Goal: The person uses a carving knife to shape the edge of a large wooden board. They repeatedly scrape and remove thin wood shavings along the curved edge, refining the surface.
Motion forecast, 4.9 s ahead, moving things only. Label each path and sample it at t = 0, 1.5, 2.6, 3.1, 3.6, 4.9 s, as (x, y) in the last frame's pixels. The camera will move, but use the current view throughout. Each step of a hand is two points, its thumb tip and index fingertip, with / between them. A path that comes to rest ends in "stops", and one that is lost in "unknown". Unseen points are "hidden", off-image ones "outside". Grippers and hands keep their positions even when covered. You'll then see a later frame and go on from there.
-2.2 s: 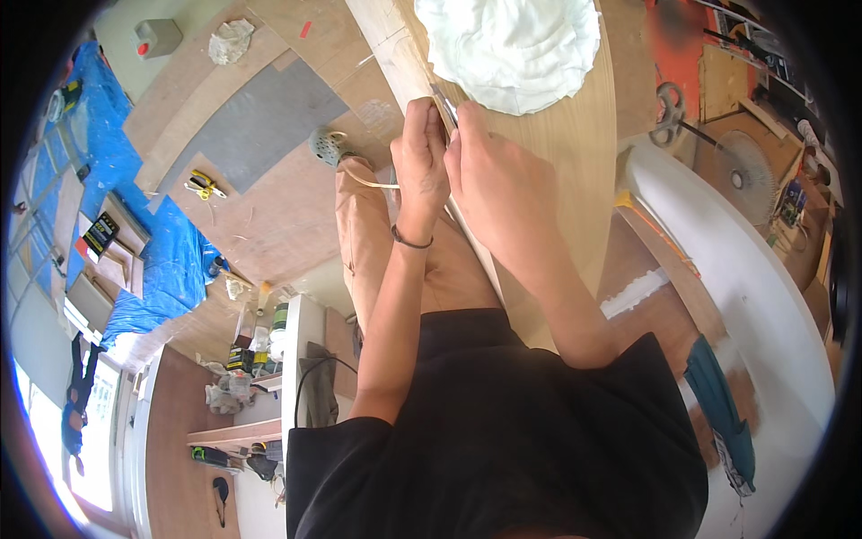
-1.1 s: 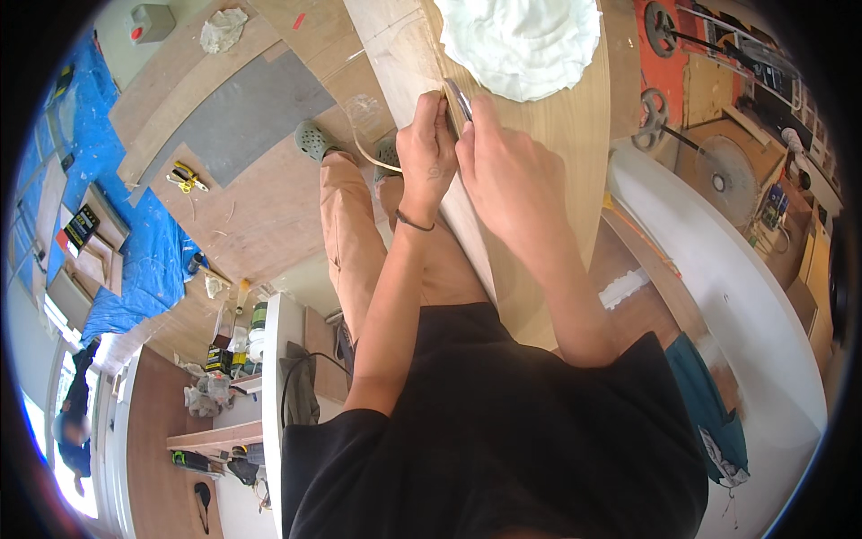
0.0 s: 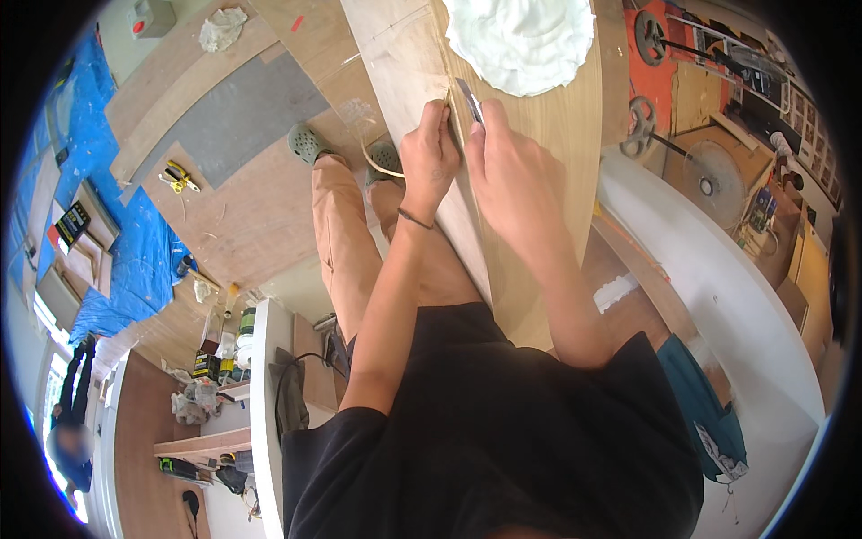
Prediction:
metal carving knife: (473, 104) (469, 107) (469, 117) (469, 118) (467, 118) (457, 131)
long thin curled wood shaving: (377, 167) (376, 175) (372, 194) (374, 185) (385, 183) (375, 137)
left hand: (445, 115)/(445, 111) (450, 126)/(451, 124) (451, 140)/(450, 137) (450, 139)/(449, 137) (449, 145)/(448, 144) (434, 118)/(438, 112)
right hand: (476, 135)/(487, 127) (472, 136)/(483, 130) (473, 146)/(485, 142) (470, 150)/(483, 143) (468, 149)/(480, 144) (459, 159)/(471, 153)

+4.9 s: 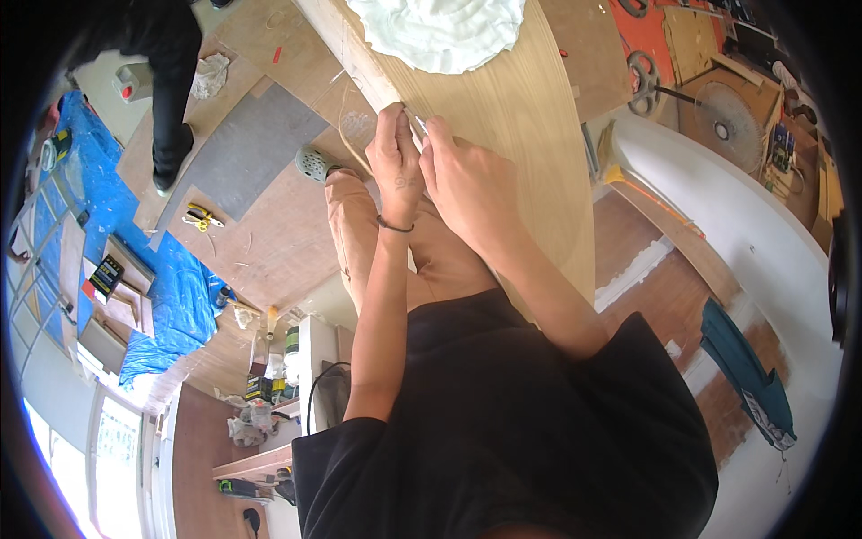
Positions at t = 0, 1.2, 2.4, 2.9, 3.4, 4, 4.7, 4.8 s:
long thin curled wood shaving: (350, 148) (364, 152) (349, 170) (358, 167) (358, 166) (365, 174) stops
left hand: (400, 117)/(403, 110) (409, 124)/(410, 118) (409, 124)/(403, 116) (407, 123)/(403, 115) (404, 127)/(405, 120) (414, 130)/(417, 126) (424, 143)/(422, 141) (424, 145)/(422, 143)

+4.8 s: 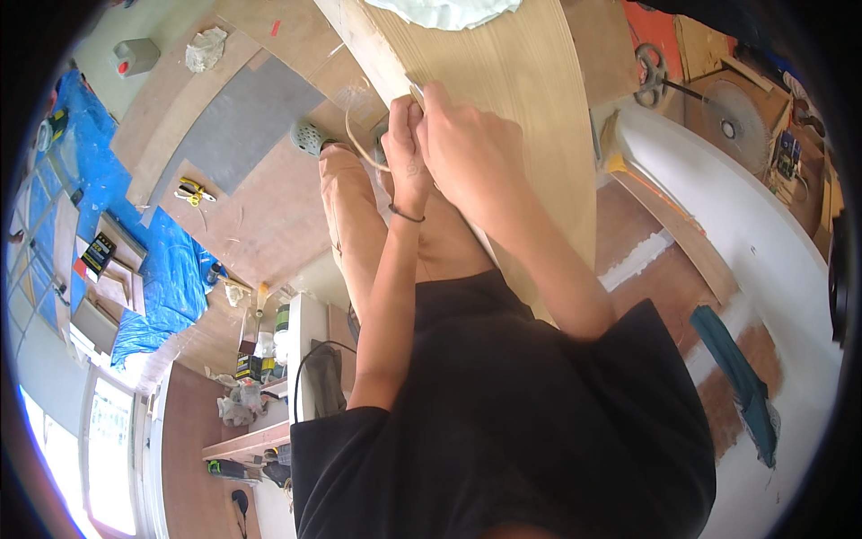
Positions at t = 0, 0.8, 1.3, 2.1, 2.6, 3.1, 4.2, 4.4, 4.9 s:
metal carving knife: (418, 89) (416, 93) (421, 102) (429, 110) (425, 107) (420, 100) (433, 117) stops
left hand: (418, 110)/(417, 109) (421, 115)/(417, 109) (418, 117)/(415, 114) (419, 117)/(417, 114) (418, 117)/(417, 113) (427, 125)/(417, 115) (405, 105)/(404, 91) (407, 109)/(406, 96) (411, 109)/(410, 100)
right hand: (424, 119)/(440, 114) (424, 126)/(438, 118) (430, 136)/(445, 128) (434, 136)/(448, 128) (432, 133)/(446, 128) (427, 129)/(442, 124) (437, 139)/(451, 137) stops

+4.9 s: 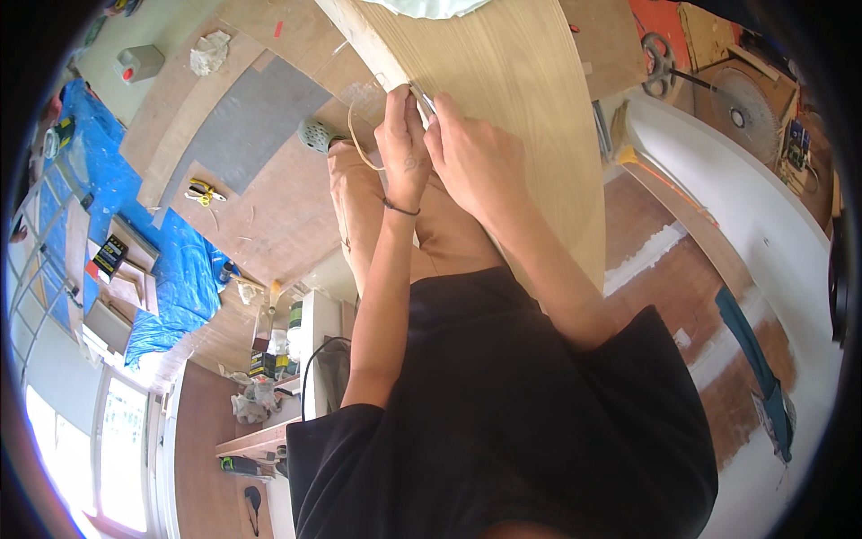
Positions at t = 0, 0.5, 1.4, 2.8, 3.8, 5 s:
metal carving knife: (428, 102) (421, 94) (434, 110) (436, 114) (441, 124) (437, 114)
long thin curled wood shaving: (356, 141) (367, 140) (362, 145) (360, 148) (331, 156) (361, 165)
left hand: (412, 101)/(409, 92) (423, 110)/(416, 104) (417, 109)/(419, 102) (427, 121)/(428, 118) (419, 117)/(422, 106) (432, 127)/(433, 126)
right hand: (434, 127)/(447, 124) (429, 119)/(446, 121) (440, 134)/(452, 125) (443, 139)/(457, 135) (447, 145)/(460, 141) (445, 137)/(459, 138)

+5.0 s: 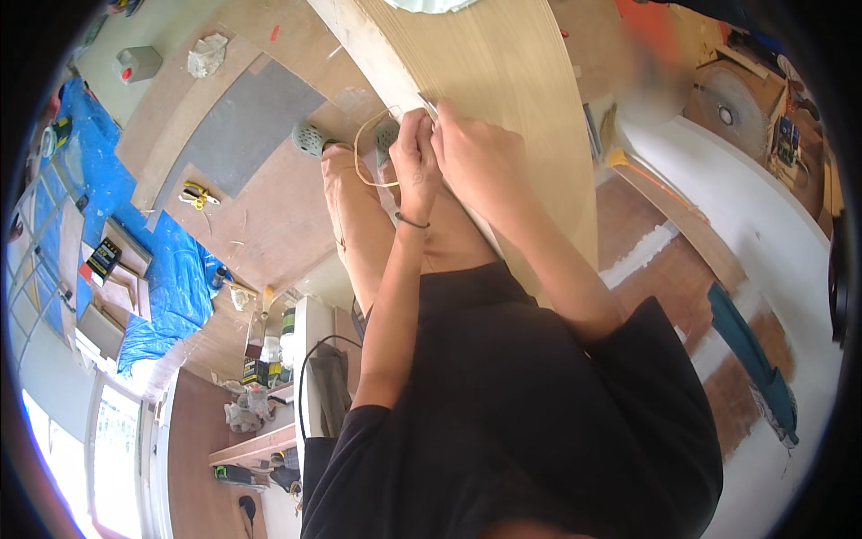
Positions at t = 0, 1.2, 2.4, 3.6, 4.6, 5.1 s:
metal carving knife: (431, 106) (439, 119) (445, 128) (443, 124) (454, 132) (472, 138)
left hand: (426, 122)/(426, 121) (426, 125)/(429, 124) (431, 125)/(428, 117) (430, 125)/(432, 119) (440, 134)/(441, 127) (444, 145)/(443, 136)
right hand: (439, 129)/(452, 130) (445, 140)/(457, 136) (450, 145)/(462, 145) (448, 144)/(460, 138) (460, 153)/(472, 149) (471, 156)/(481, 152)

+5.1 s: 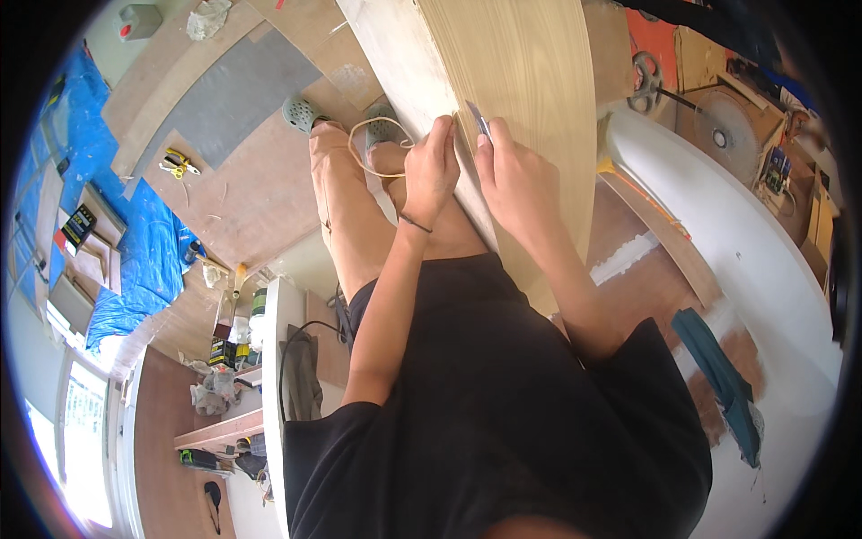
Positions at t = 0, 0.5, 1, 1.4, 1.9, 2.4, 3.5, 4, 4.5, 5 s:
long thin curled wood shaving: (350, 146) (360, 136) (357, 133) (367, 141) (360, 134) (360, 134) (363, 140) stops

